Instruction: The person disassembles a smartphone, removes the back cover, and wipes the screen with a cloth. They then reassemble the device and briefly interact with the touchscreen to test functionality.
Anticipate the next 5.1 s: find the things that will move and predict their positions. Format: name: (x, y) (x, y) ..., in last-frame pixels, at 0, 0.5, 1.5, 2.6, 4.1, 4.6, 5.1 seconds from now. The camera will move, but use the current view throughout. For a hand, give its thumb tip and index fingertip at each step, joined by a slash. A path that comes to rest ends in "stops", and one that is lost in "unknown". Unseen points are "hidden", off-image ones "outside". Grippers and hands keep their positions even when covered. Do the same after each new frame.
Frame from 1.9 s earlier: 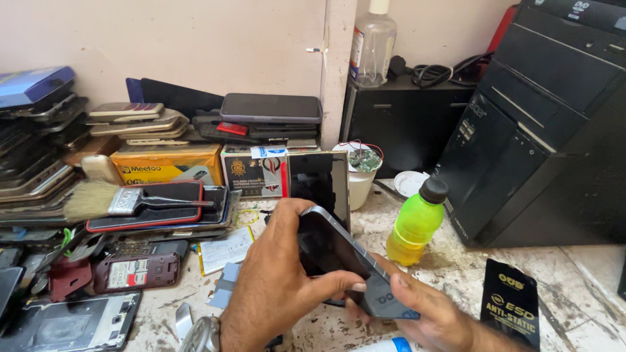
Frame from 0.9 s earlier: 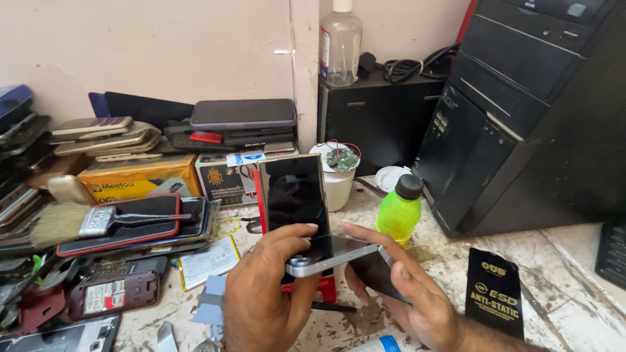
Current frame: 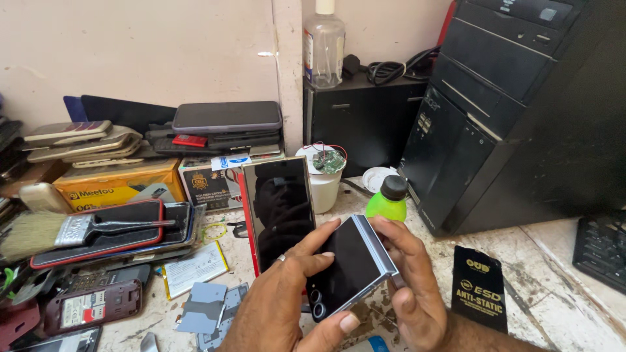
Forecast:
light blue foldable flip phone: (350, 266) (360, 265) (350, 283) (320, 274) (339, 289) stops
left hand: (347, 315)/(324, 267) (364, 320)/(339, 260) (341, 309)/(330, 234) (337, 335)/(300, 220) (361, 350)/(328, 235) (357, 346)/(320, 234) (355, 345)/(317, 234)
right hand: (407, 291)/(378, 222) (407, 301)/(387, 223) (345, 341)/(369, 230) (356, 331)/(352, 268) outside/(332, 287) outside/(358, 256) outside/(361, 255)

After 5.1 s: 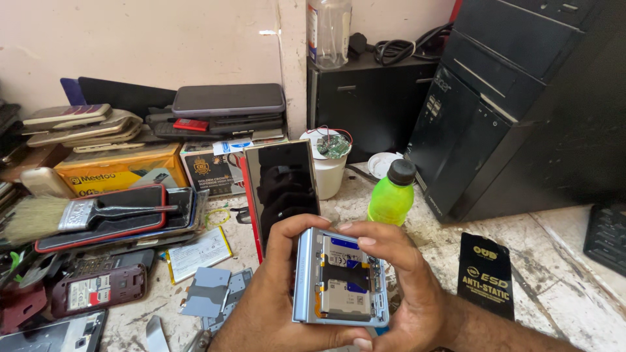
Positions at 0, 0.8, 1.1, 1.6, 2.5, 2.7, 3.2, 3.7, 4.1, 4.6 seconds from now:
light blue foldable flip phone: (341, 278) (375, 333) (365, 334) (345, 280) (344, 276) (344, 277) (347, 283) (334, 267) stops
left hand: (358, 335)/(319, 222) (372, 306)/(382, 294) (362, 308)/(364, 283) (367, 340)/(321, 223) (368, 343)/(327, 222) (366, 338)/(325, 221) (366, 337)/(329, 225) (350, 334)/(310, 214) stops
right hand: (355, 346)/(365, 244) outside/(387, 234) outside/(374, 238) outside/(354, 230) (340, 324)/(330, 299) (339, 327)/(336, 295) (339, 329)/(340, 267) (345, 336)/(372, 235) (354, 330)/(381, 228) (361, 333)/(379, 241)

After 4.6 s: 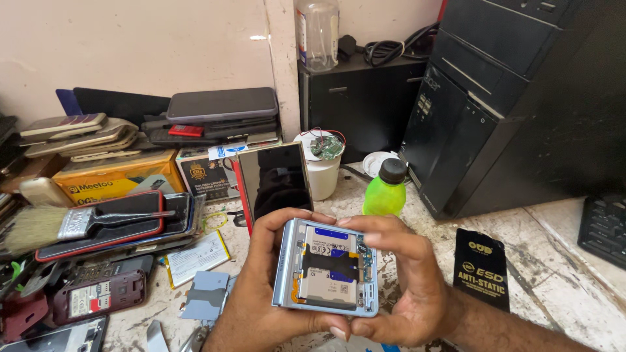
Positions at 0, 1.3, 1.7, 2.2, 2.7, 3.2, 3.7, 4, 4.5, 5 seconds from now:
light blue foldable flip phone: (327, 266) (328, 272) (331, 277) (337, 284) (168, 217) (155, 219) (126, 221) (122, 221) (123, 220) (134, 220)
left hand: (343, 328)/(306, 215) (345, 329)/(310, 218) (346, 330)/(307, 222) (347, 335)/(313, 231) (160, 257)/(150, 183) (146, 237)/(144, 190) (106, 248)/(116, 190) (98, 248)/(120, 191) (103, 243)/(123, 190) (116, 246)/(125, 189)
right hand: (354, 330)/(369, 240) (359, 334)/(389, 247) (360, 336)/(391, 248) (356, 343)/(387, 254) (336, 337)/(324, 250) (269, 307)/(262, 233) (281, 285)/(277, 215) (296, 225)/(309, 183) (285, 244)/(296, 193) (290, 249)/(299, 198)

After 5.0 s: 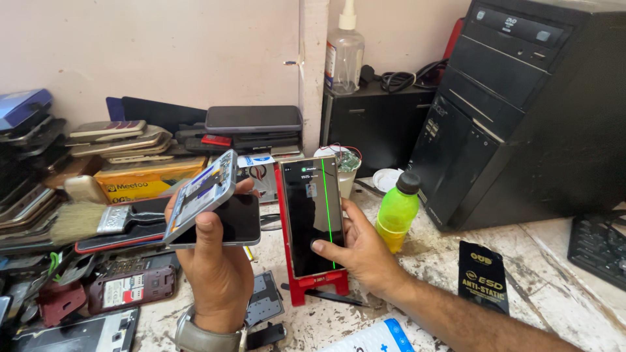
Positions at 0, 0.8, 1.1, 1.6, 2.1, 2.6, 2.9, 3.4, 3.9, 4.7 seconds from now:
right hand: (317, 245)/(323, 201) (330, 239)/(335, 195) (327, 247)/(333, 197) (318, 246)/(325, 207) (323, 243)/(343, 189) (322, 255)/(340, 190) (317, 264)/(334, 195) (322, 264)/(355, 186) (326, 256)/(352, 183) (331, 235)/(325, 210)

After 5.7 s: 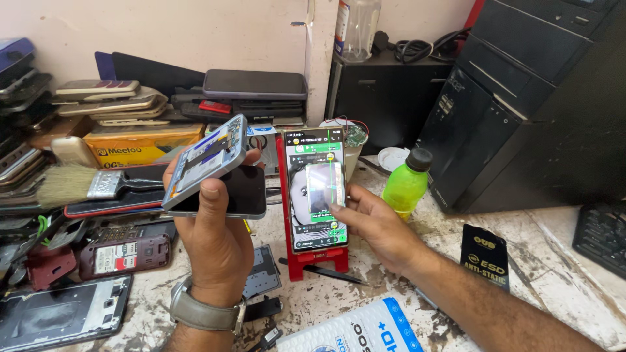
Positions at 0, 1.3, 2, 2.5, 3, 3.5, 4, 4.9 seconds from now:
right hand: (335, 207)/(324, 196) (331, 215)/(324, 197) (346, 194)/(327, 197) (327, 213)/(321, 196) (348, 188)/(324, 197) (341, 198)/(324, 199) (328, 214)/(323, 200) (332, 218)/(332, 208)

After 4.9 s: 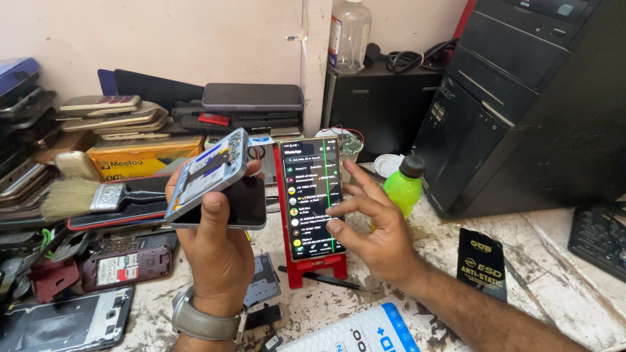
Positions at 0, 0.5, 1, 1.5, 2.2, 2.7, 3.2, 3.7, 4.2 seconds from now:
right hand: (328, 226)/(328, 216) (318, 237)/(335, 165) (337, 208)/(330, 189) (349, 196)/(324, 195) (340, 203)/(324, 199) (326, 222)/(319, 203) (329, 218)/(322, 199) (335, 209)/(321, 205) (328, 216)/(319, 208)

